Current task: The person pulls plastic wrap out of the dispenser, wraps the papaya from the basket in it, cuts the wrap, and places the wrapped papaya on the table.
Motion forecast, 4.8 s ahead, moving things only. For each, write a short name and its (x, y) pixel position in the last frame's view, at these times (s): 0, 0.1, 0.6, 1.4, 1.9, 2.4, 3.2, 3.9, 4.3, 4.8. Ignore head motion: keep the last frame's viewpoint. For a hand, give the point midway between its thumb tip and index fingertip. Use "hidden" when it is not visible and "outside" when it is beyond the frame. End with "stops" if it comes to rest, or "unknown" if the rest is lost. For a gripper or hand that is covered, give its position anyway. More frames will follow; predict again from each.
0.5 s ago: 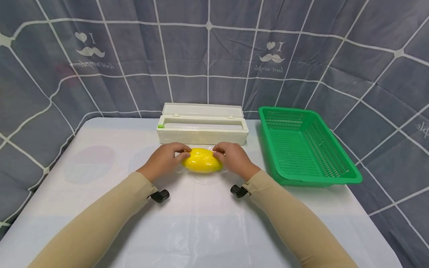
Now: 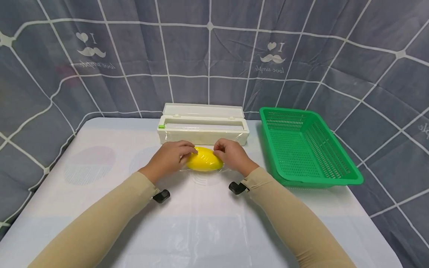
yellow papaya: (204, 159) (204, 159) (202, 157) (202, 156) (202, 156) (203, 154) (200, 149) (202, 147) stops
clear plastic wrap sheet: (204, 156) (204, 156) (203, 153) (203, 153) (203, 152) (203, 150) (201, 146) (203, 144) stops
left hand: (191, 154) (194, 158) (194, 157) (194, 156) (193, 156) (192, 153) (189, 146) stops
right hand: (212, 153) (212, 153) (207, 157) (209, 157) (209, 157) (211, 152) (209, 150) (209, 147) stops

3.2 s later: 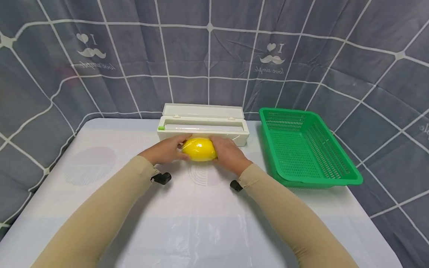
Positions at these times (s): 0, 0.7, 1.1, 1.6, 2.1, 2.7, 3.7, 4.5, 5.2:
right hand: (209, 150) (209, 147) (209, 145) (210, 145) (212, 146) (214, 143) (214, 147) (214, 148) (214, 151)

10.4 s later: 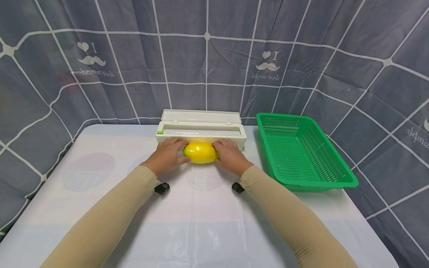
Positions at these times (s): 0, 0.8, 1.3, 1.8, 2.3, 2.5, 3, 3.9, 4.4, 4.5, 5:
left hand: (187, 151) (182, 148) (167, 137) (159, 133) stops
right hand: (211, 152) (211, 153) (211, 155) (209, 156) (207, 150) (205, 147) (184, 138) (157, 133) (160, 134) (161, 134) (164, 134)

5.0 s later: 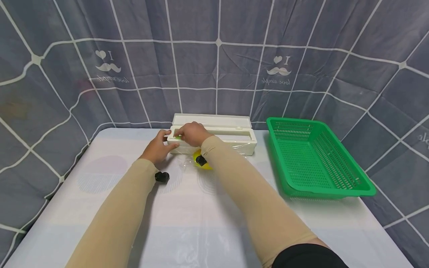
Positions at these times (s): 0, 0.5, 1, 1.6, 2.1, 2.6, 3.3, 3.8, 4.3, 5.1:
small green cutter slider: (178, 136) (181, 136) (189, 136) (202, 137) (209, 136) (216, 137) (238, 137) (246, 138) hidden hidden
right hand: (175, 138) (177, 138) (186, 138) (198, 138) (206, 138) (212, 138) (238, 137) (247, 138) (249, 138) (243, 139)

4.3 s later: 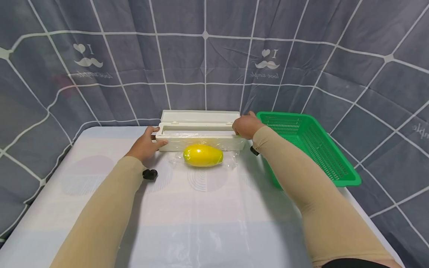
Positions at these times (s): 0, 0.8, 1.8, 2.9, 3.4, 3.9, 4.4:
yellow papaya: (203, 156) (203, 156) (203, 156) (203, 163) (203, 164) (204, 168) (205, 168)
left hand: (161, 134) (160, 134) (163, 139) (162, 144) (163, 145) stops
right hand: (239, 134) (233, 135) (234, 137) (235, 139) (237, 143) stops

